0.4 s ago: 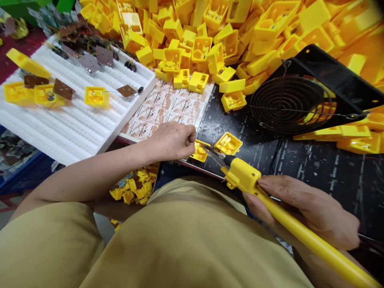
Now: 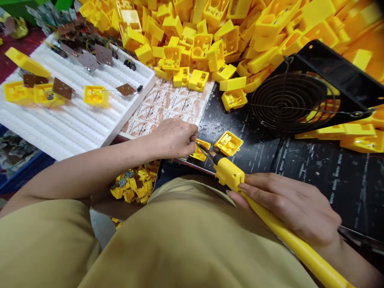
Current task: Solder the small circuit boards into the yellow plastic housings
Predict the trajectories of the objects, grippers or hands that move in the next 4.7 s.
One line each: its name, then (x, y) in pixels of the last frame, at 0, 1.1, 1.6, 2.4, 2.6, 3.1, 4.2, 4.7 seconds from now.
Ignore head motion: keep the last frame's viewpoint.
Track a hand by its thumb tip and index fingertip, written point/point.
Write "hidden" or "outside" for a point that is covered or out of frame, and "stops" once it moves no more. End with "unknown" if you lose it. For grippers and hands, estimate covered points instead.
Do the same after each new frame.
yellow soldering gun: (233, 176) hidden hidden (264, 129) (242, 124) (208, 118) (207, 122) (217, 116)
yellow plastic housing: (95, 95) (95, 95) (95, 95) (184, 138) (185, 139) (183, 142) (184, 148) (184, 148)
small circuit board with speaker: (126, 90) (126, 90) (126, 90) (190, 116) (189, 121) (185, 125) (189, 132) (198, 129)
left hand: (188, 143)/(189, 144) (193, 143)/(196, 126) (126, 127)/(134, 112) (185, 115)/(182, 108) (185, 130)/(187, 110) (180, 124)/(181, 116) (186, 130)/(186, 133) (188, 131)/(190, 133)

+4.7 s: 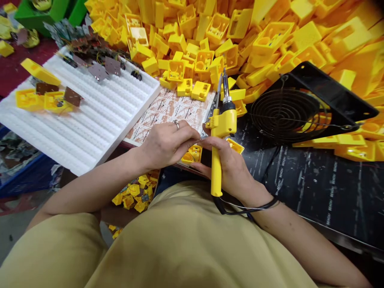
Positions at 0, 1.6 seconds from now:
yellow soldering gun: (221, 126) (256, 177)
yellow plastic housing: (192, 154) (201, 151)
right hand: (193, 166)/(201, 142) (255, 189)/(260, 168)

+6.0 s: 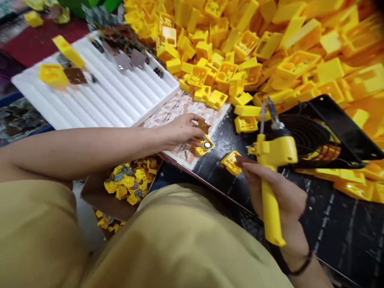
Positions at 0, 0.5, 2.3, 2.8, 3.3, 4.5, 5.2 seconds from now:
yellow soldering gun: (274, 154) (255, 139) (282, 158) (293, 176) (251, 154) (255, 175) (251, 170)
yellow plastic housing: (204, 146) (212, 148) (205, 156) (205, 155) (206, 156) (204, 157) (203, 157)
small circuit board with speaker: (203, 126) hidden (205, 175) (205, 175) (205, 175) (221, 176) (217, 176)
left hand: (202, 132)/(208, 122) (203, 139)/(211, 137) (202, 149)/(203, 152) (198, 148)/(201, 148) (196, 154)/(195, 153) (206, 182)/(204, 180) (203, 180)/(201, 180)
right hand: (237, 173)/(240, 165) (216, 167)/(229, 153) (247, 178)/(256, 166) (260, 197)/(269, 172) (219, 179)/(222, 170) (224, 187)/(229, 181) (220, 182)/(226, 177)

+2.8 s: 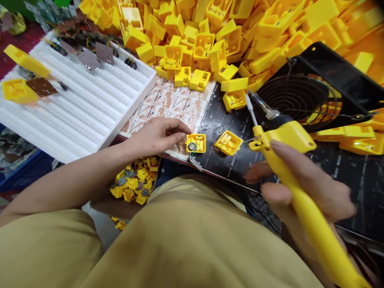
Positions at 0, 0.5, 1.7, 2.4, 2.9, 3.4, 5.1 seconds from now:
yellow soldering gun: (285, 146) (239, 131) (249, 153) (245, 148) (244, 146) (247, 146) (212, 126)
yellow plastic housing: (196, 143) (196, 144) (197, 146) (195, 146) (195, 145) (192, 150) (192, 150)
small circuit board with speaker: (196, 163) (196, 163) (215, 161) (211, 162) (210, 161) (210, 162) (191, 140)
left hand: (185, 137)/(190, 137) (183, 143)/(184, 143) (200, 170)/(199, 168) (198, 169)/(196, 169) (198, 169)/(197, 168) (181, 135)/(185, 132) (190, 144)/(184, 143)
right hand: (254, 176)/(258, 147) (212, 165)/(211, 155) (221, 171)/(224, 165) (216, 167)/(220, 161) (214, 165)/(220, 159) (210, 170)/(222, 160) (190, 157)/(195, 141)

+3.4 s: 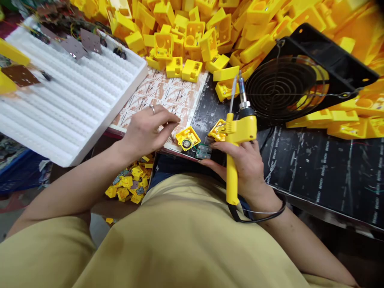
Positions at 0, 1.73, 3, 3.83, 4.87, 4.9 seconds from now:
yellow soldering gun: (239, 132) (204, 112) hidden (208, 162) (265, 131) (258, 126)
small circuit board with speaker: (203, 151) (183, 129) (193, 130) (192, 130) (178, 126) (178, 126)
left hand: (172, 125)/(177, 122) (182, 133)/(176, 133) (182, 132)/(187, 132) (179, 133)/(185, 132) (178, 139)/(172, 134) (179, 139)/(172, 135)
right hand: (204, 159)/(215, 147) (183, 146)/(187, 128) unknown

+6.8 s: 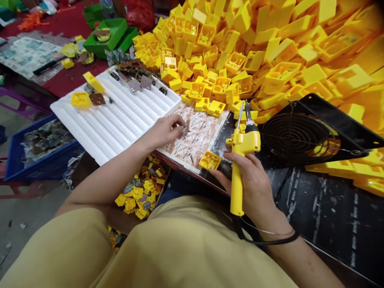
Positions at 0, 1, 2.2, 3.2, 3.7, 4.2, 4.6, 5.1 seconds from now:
yellow soldering gun: (244, 145) hidden hidden hidden (257, 150) (217, 144) (253, 133) (224, 137)
empty yellow plastic housing: (246, 164) (246, 164) (246, 164) (240, 169) (236, 173) (207, 164) (224, 159) hidden
yellow plastic housing: (94, 82) (94, 82) (94, 82) (94, 82) (94, 82) (130, 111) (206, 150) (202, 156)
small circuit board with speaker: (97, 99) (97, 99) (97, 99) (97, 99) (97, 99) (114, 89) (193, 139) (180, 154)
left hand: (181, 129)/(183, 128) outside (202, 176)/(202, 152) (178, 137)/(188, 126) (83, 82)/(88, 81) (107, 66)/(107, 69) (192, 122)/(189, 122) (182, 143)/(185, 140)

